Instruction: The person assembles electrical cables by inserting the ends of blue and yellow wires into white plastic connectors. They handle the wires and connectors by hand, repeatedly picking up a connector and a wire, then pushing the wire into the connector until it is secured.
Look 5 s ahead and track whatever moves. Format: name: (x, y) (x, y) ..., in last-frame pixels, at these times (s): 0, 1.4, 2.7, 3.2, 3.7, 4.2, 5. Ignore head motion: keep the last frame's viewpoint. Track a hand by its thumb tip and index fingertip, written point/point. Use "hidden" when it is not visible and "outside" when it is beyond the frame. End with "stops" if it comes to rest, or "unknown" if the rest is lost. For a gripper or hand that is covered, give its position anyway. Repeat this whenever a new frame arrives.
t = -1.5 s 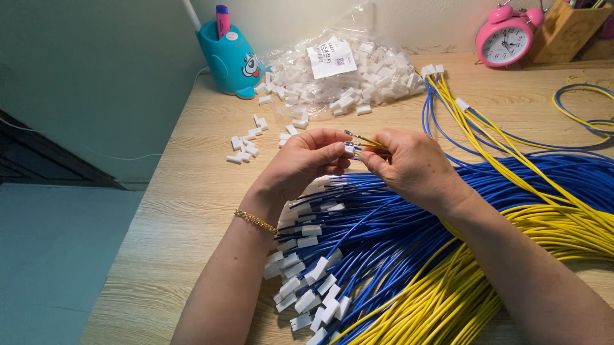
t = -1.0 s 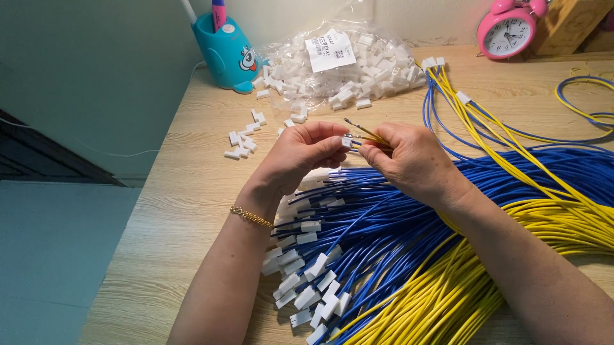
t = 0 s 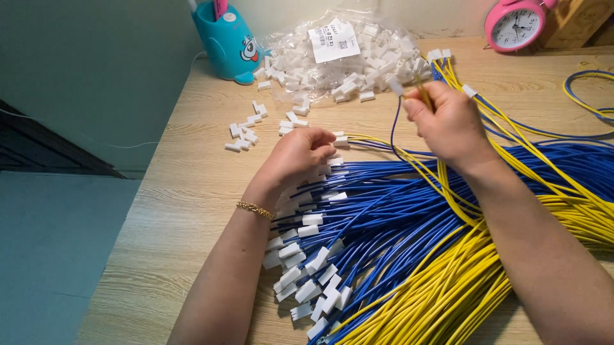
white connector on blue wire: (395, 87) (350, 121) stops
yellow wire with metal terminal: (424, 96) (370, 130) (383, 126) (386, 123) (389, 123) (383, 124) (371, 136)
left hand: (338, 155)/(340, 141) (353, 129)/(355, 126) (340, 125)/(349, 123) (341, 129)/(350, 124) (342, 130)/(349, 125) (349, 133)/(353, 124) (355, 136)/(358, 133)
right hand: (409, 103)/(410, 102) (367, 128)/(368, 134) (375, 140)/(373, 141) (378, 141)/(374, 145) (376, 141)/(373, 145) (375, 138)/(375, 142) (360, 142)/(367, 149)

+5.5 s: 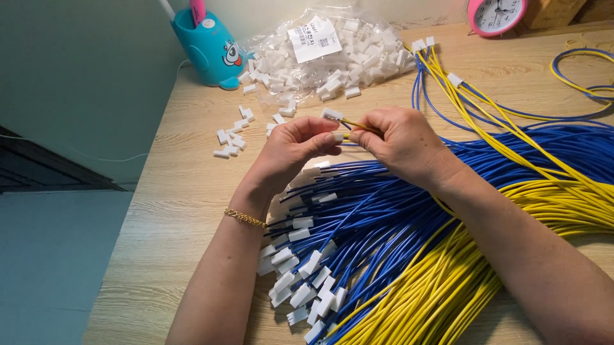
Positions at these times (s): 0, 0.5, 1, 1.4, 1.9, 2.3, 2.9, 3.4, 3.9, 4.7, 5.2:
white connector on blue wire: (332, 115) (356, 96) (335, 113) hidden hidden hidden hidden hidden hidden hidden hidden
white connector on blue wire: (338, 138) (387, 96) (340, 124) hidden hidden hidden hidden hidden hidden hidden hidden
bunch of blue and yellow cables with connectors: hidden (397, 142) (382, 136) (490, 85) (462, 94) (439, 108) stops
white connector on blue wire: hidden hidden hidden hidden hidden hidden (306, 172) (303, 151) (322, 127) (324, 132) (327, 134)
yellow wire with metal terminal: (349, 137) (411, 101) hidden hidden hidden hidden hidden hidden hidden hidden hidden
yellow wire with metal terminal: hidden hidden hidden hidden hidden (363, 95) (362, 133) (364, 127) (361, 122) (354, 134) (354, 137)
left hand: (335, 138)/(338, 123) (334, 162)/(335, 159) (336, 165)/(337, 164) (334, 169)/(336, 170) (332, 165)/(333, 163) (333, 167)/(334, 159) (306, 172)/(310, 174) (306, 150)/(309, 153) (318, 128)/(327, 110) (325, 139)/(329, 109) (330, 142)/(334, 114)
right hand: (353, 132)/(355, 135) (406, 110)/(411, 112) (362, 140)/(376, 130) (478, 81)/(489, 81) (450, 68)/(459, 65) (364, 97)/(360, 97) (368, 136)/(366, 138) (369, 127)/(370, 125) (367, 125)/(367, 121) (360, 134)/(360, 138) (362, 138)/(362, 143)

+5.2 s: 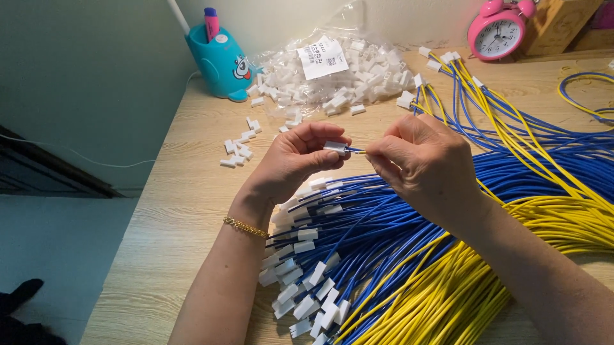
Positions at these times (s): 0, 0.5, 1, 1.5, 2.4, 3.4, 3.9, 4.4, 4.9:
white connector on blue wire: (336, 148) (343, 150) (343, 149) (343, 148) (353, 154) (352, 151) (352, 150) (427, 111) (331, 155)
yellow wire with metal terminal: (363, 151) (362, 155) (360, 153) (361, 153) (366, 154) (362, 151) (359, 151) (442, 115) (342, 156)
left hand: (338, 155)/(342, 128) (346, 157)/(351, 133) (351, 158)/(354, 135) (347, 155)/(352, 134) (350, 155)/(359, 141) (348, 149)/(356, 136) (349, 154)/(356, 135) (321, 181)/(318, 184) (324, 179)/(322, 181)
right hand: (370, 152)/(370, 157) (367, 152)/(367, 156) (366, 151)/(367, 154) (366, 150)/(367, 153) (368, 153)/(369, 155) (363, 147)/(364, 149) (364, 145)/(366, 147) (449, 108)/(445, 106) (342, 161)/(349, 135)

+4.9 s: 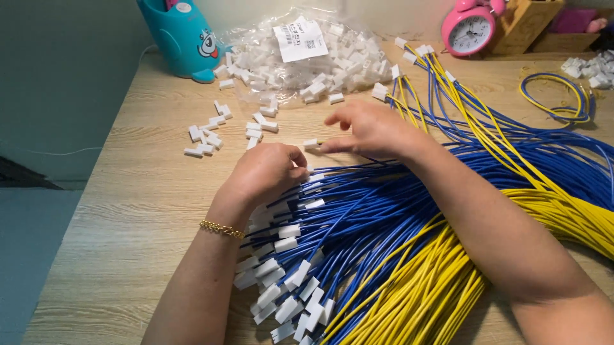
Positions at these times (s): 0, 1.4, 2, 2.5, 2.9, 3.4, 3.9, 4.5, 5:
white connector on blue wire: (311, 145) (338, 108) stops
yellow wire with metal terminal: (325, 147) (367, 110) stops
yellow wire with metal terminal: hidden (340, 287) (345, 130) (344, 140) (342, 142) stops
left hand: (305, 170)/(302, 173) (328, 153)/(330, 146) (309, 137)/(318, 131) (308, 138)/(317, 131) (307, 138)/(316, 132) (315, 140)/(322, 135) stops
right hand: (323, 151)/(329, 123) (347, 280)/(354, 276) (351, 128)/(351, 127) (351, 137)/(350, 137) (347, 140)/(347, 139) (338, 144)/(341, 146) stops

